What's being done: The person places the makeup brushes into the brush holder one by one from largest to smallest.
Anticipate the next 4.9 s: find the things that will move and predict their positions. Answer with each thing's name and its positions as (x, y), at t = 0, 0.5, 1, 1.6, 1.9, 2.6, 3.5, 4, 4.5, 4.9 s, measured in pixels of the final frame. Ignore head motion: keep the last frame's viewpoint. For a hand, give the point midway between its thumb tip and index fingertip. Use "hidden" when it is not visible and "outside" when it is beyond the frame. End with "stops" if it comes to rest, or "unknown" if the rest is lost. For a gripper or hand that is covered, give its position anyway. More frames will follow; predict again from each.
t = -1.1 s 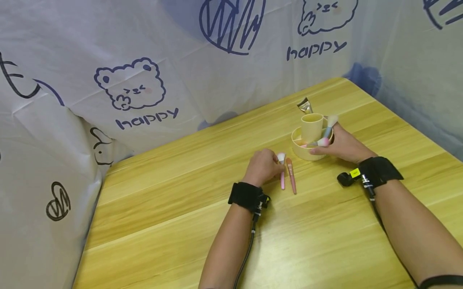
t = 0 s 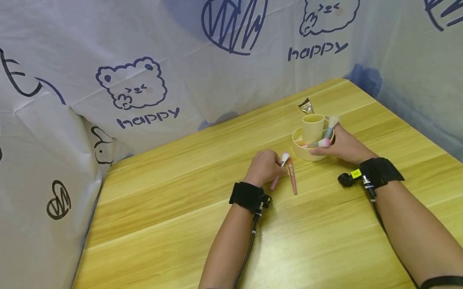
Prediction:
pink brush with pink-white bristles: (280, 170) (279, 165) (281, 153) (282, 143) (282, 140) (288, 134) (301, 133) (313, 147) stops
left hand: (274, 170) (277, 168) (280, 152) (279, 141) (279, 140) (284, 133) (298, 134) (297, 137) (291, 143) (290, 148)

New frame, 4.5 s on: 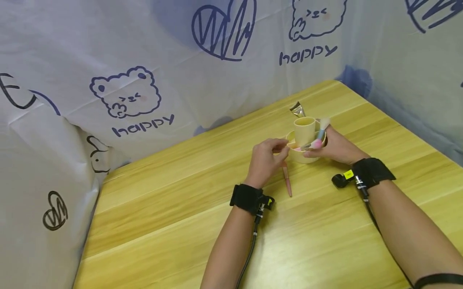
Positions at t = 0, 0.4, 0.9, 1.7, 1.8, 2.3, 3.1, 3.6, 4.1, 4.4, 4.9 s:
slim rose brush with brown bristles: (287, 180) (287, 180) (287, 180) (287, 180) (286, 180) (282, 177) (281, 174) (280, 173) (280, 172) (280, 171) (280, 163)
left hand: (284, 145) (283, 151) (282, 161) (283, 176) (282, 177) (281, 177) (277, 175) (277, 174) (277, 172) (277, 171) (279, 162)

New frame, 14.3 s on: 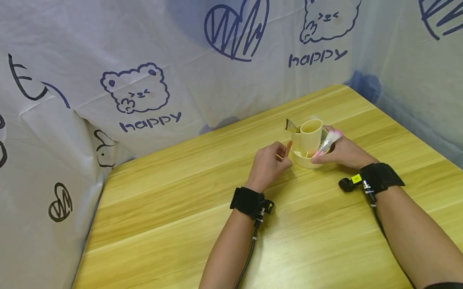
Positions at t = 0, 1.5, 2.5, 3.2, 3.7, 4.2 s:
slim rose brush with brown bristles: (287, 154) (297, 146) (297, 147) (300, 153) stops
left hand: (283, 156) (298, 144) (297, 147) (292, 148) (291, 149) (280, 152)

